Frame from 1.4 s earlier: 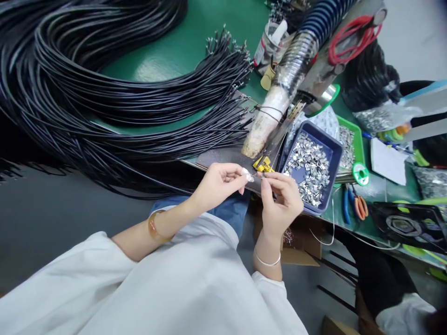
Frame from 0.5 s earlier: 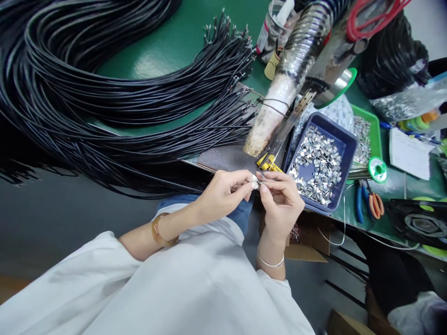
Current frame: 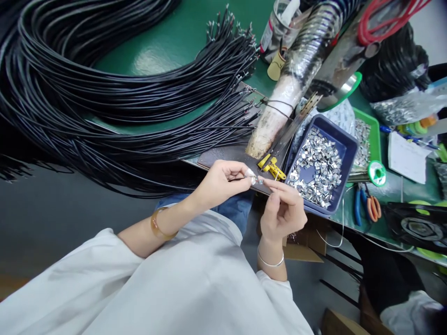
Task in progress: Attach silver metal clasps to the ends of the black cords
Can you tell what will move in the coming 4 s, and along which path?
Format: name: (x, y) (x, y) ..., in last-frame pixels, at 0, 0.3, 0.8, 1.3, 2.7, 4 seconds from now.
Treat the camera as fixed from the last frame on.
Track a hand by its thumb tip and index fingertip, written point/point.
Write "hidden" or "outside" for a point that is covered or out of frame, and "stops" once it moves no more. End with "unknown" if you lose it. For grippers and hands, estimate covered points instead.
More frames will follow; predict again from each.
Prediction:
black cord: (236, 177) (238, 173) (241, 170) stops
silver metal clasp: (261, 180) (262, 174) (263, 170) stops
left hand: (259, 183)/(256, 185) (260, 178)/(257, 182) (260, 175)/(259, 176) (259, 175)/(261, 175) (257, 176)/(257, 179) (260, 174)/(261, 176)
right hand: (272, 193)/(269, 190) (264, 185)/(266, 187) (262, 181)/(264, 184) (262, 183)/(264, 184) (261, 182)/(264, 183) (262, 178)/(263, 177)

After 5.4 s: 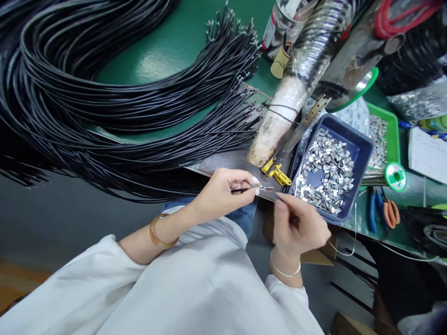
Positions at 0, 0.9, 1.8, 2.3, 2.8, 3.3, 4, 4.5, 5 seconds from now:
black cord: (240, 190) (233, 186) (240, 179) (239, 189) hidden hidden hidden hidden hidden
silver metal clasp: (269, 189) (263, 188) (267, 178) (264, 193) hidden hidden hidden hidden hidden
black cord: hidden hidden hidden hidden (230, 140) (237, 178) (238, 186) (241, 186) (247, 190)
silver metal clasp: hidden hidden hidden hidden hidden hidden (275, 185) (263, 184) (266, 188)
left hand: (259, 194)/(258, 195) (259, 194)/(251, 196) (260, 180)/(262, 183) (256, 195)/(256, 200) (230, 144)/(231, 144) (227, 176)/(233, 180) (263, 193)/(255, 198) (265, 193)/(260, 192) (260, 191)/(262, 195)
right hand: (273, 199)/(273, 194) (319, 216)/(333, 209) (265, 183)/(266, 185) (309, 199)/(312, 197) (284, 208)/(289, 210) (325, 181)/(326, 187) (278, 192)/(278, 196) (267, 188)/(264, 188) (268, 191)/(266, 191)

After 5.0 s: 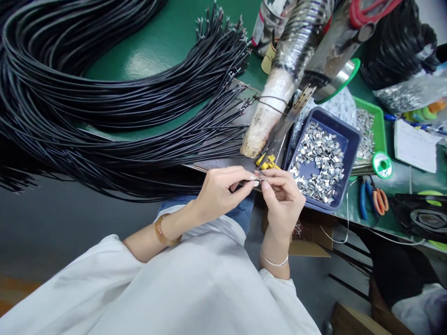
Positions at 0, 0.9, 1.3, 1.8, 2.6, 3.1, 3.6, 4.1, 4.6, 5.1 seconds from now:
black cord: (242, 182) (234, 172) stops
silver metal clasp: (260, 180) (259, 172) stops
left hand: (254, 182)/(257, 186) (254, 176)/(253, 181) (254, 173)/(252, 179) (255, 174)/(254, 178) (254, 173)/(255, 177) (255, 173)/(250, 177) (257, 174)/(255, 175) (255, 174)/(253, 176) (256, 171)/(245, 178) (256, 174)/(251, 176)

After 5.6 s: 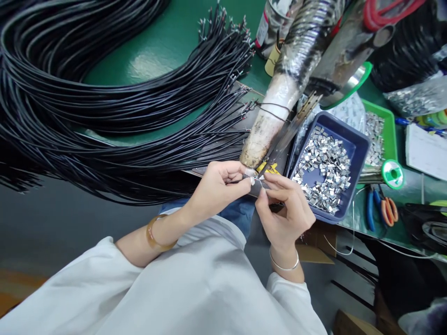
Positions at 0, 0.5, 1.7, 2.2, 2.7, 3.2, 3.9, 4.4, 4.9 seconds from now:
black cord: (234, 181) (235, 180) (236, 183) (234, 184) (235, 184) (234, 183) (230, 189) (231, 201) (230, 188)
silver metal clasp: (261, 178) (261, 177) (261, 181) (260, 179) (261, 178) (259, 178) (265, 185) (254, 195) (260, 188)
left hand: (257, 183)/(254, 186) (257, 182)/(252, 187) (257, 185)/(256, 185) (256, 184)/(253, 187) (255, 181)/(254, 186) (253, 182)/(250, 188) (247, 192)/(244, 200) (249, 202)/(249, 204) (253, 193)/(248, 197)
right hand: (262, 189)/(263, 195) (262, 190)/(264, 194) (261, 190)/(261, 192) (262, 191)/(262, 194) (263, 191)/(264, 194) (262, 190)/(263, 194) (276, 198)/(276, 198) (257, 198)/(254, 202) (265, 194)/(267, 196)

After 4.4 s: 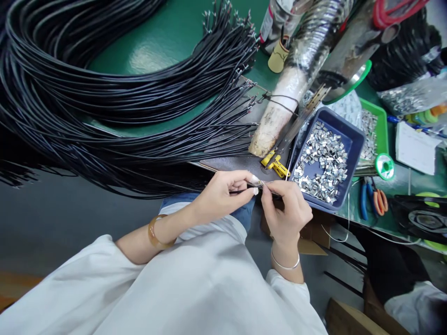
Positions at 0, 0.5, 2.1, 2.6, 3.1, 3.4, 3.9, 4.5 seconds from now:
black cord: (239, 190) (239, 177) (220, 184) hidden hidden hidden hidden hidden
silver metal clasp: (261, 184) (267, 177) (250, 192) hidden hidden hidden hidden hidden
black cord: hidden hidden hidden (207, 123) (236, 208) (241, 186) (247, 191) (252, 193)
silver metal clasp: hidden hidden hidden hidden hidden (319, 180) (268, 187) (265, 188)
left hand: (257, 190)/(256, 193) (261, 181)/(256, 186) (235, 182)/(237, 180) (205, 122)/(201, 132) (229, 218)/(233, 207) (267, 196)/(259, 191) (278, 198)/(259, 201) (266, 195)/(258, 208)
right hand: (263, 187)/(262, 190) (272, 183)/(275, 184) (352, 205)/(357, 194) (321, 169)/(322, 172) (315, 167)/(318, 171) (316, 177)/(321, 184) (268, 190)/(265, 190) (269, 192)/(266, 196)

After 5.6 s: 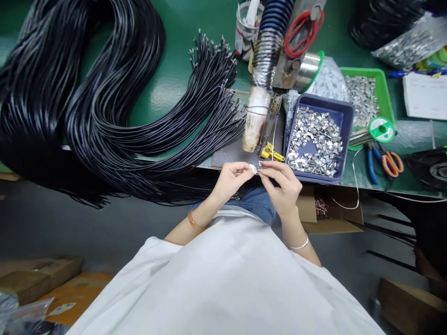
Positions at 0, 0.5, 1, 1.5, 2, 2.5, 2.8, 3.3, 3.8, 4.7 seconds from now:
silver metal clasp: (259, 168) (261, 167) (259, 164) (260, 159) (260, 160) (260, 160) (259, 160) (258, 161) (260, 167) (259, 158)
left hand: (262, 171)/(257, 174) (265, 170)/(257, 174) (261, 164)/(256, 170) (261, 161)/(257, 165) (260, 161)/(256, 165) (259, 163)/(256, 165) (259, 164)/(258, 165) (260, 164)/(257, 165) (260, 170)/(257, 172) (263, 163)/(257, 163)
right hand: (263, 174)/(258, 173) (263, 172)/(262, 171) (263, 173)/(262, 175) (263, 168)/(262, 169) (263, 168)/(261, 170) (263, 168)/(262, 170) (263, 167)/(260, 167) (263, 170)/(261, 172) (264, 164)/(266, 166) (263, 166)/(262, 168)

